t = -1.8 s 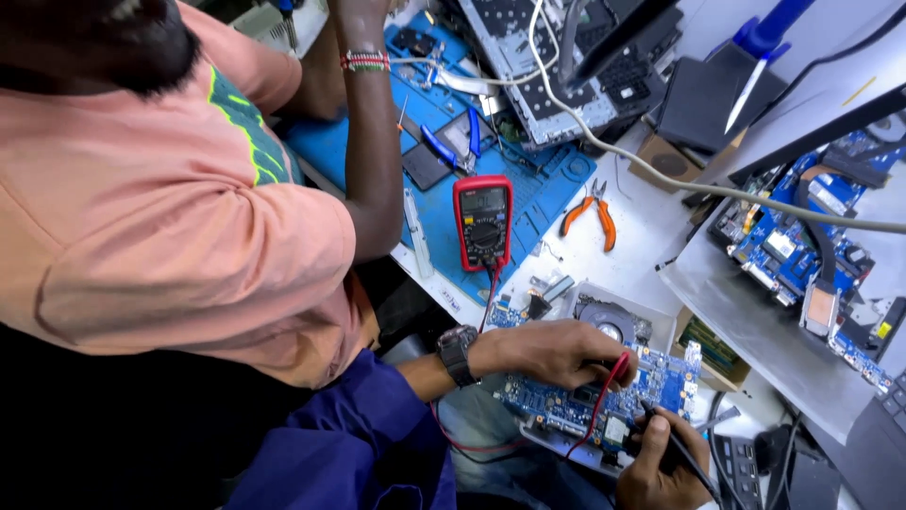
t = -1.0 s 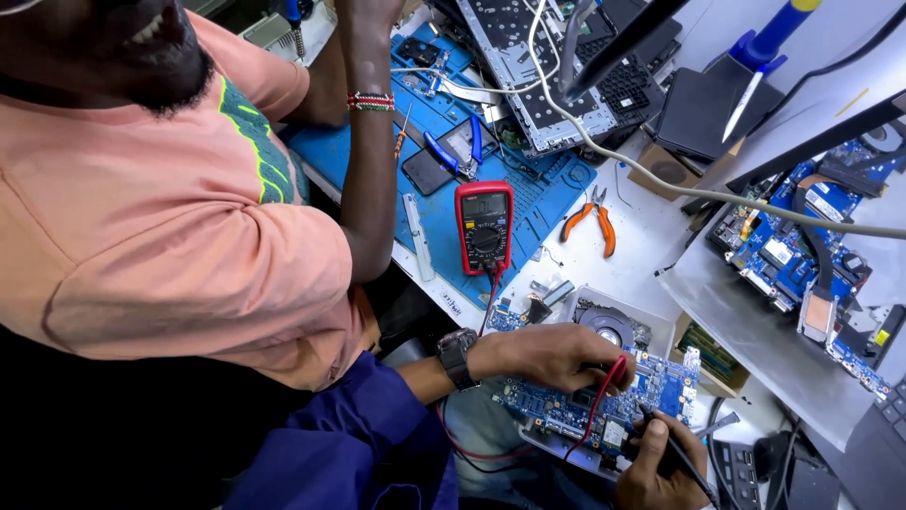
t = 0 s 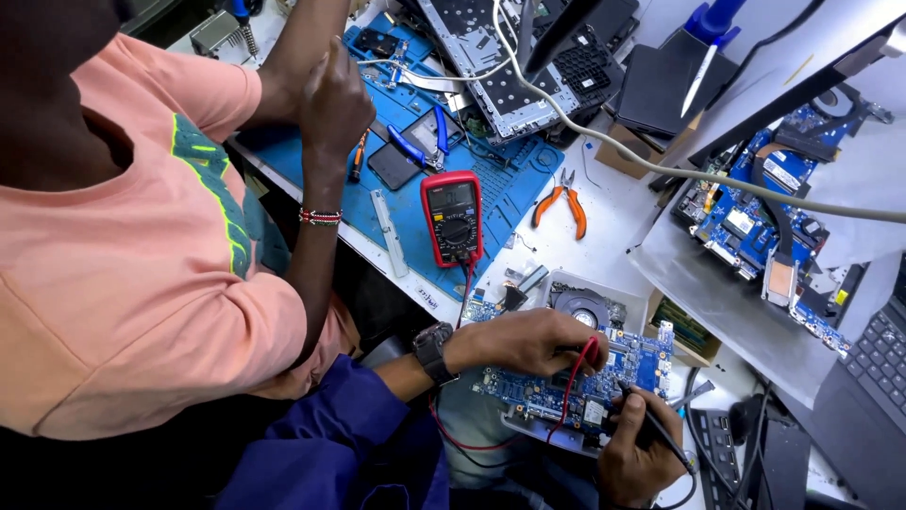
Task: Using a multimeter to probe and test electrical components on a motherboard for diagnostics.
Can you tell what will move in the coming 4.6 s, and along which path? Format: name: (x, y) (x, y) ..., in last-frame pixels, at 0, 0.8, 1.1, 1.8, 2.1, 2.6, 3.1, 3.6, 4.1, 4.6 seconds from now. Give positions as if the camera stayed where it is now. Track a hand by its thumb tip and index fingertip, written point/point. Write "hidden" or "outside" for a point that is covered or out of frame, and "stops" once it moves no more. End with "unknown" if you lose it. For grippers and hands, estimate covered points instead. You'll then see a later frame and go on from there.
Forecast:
black multimeter probe: (651, 417) (665, 434) (674, 425) (690, 401) (686, 392) (681, 392) stops
right hand: (637, 397)/(637, 389) (656, 421)/(661, 413) (668, 413)/(678, 413) (668, 386)/(672, 387) (664, 376)/(669, 377) (657, 378)/(664, 375) stops

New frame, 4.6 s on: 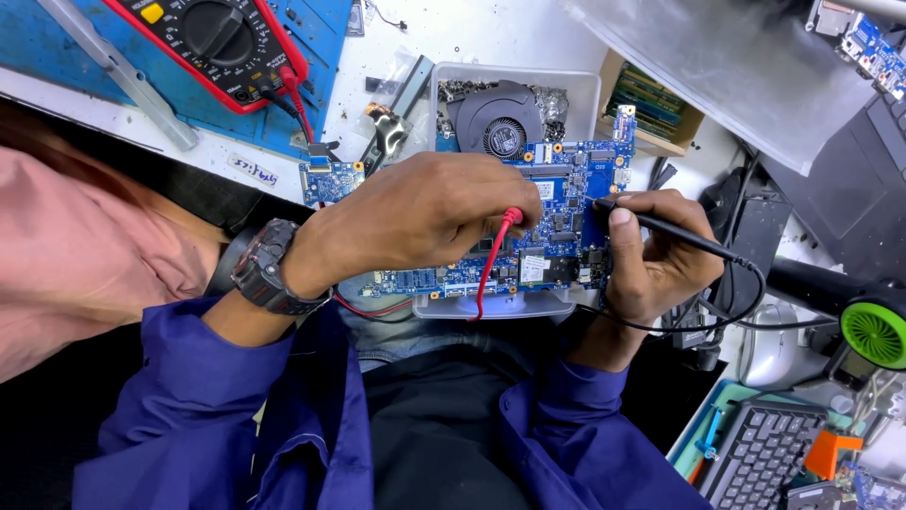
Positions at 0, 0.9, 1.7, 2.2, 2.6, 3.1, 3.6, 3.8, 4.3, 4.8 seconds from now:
black multimeter probe: (654, 222) (655, 224) (657, 221) (656, 219) (656, 221) (638, 278) (611, 250) stops
right hand: (619, 207)/(628, 199) (621, 207)/(630, 202) (624, 204)/(633, 196) (622, 202)/(633, 195) (623, 205)/(634, 197) (597, 257)/(609, 251) (575, 230)/(578, 225) stops

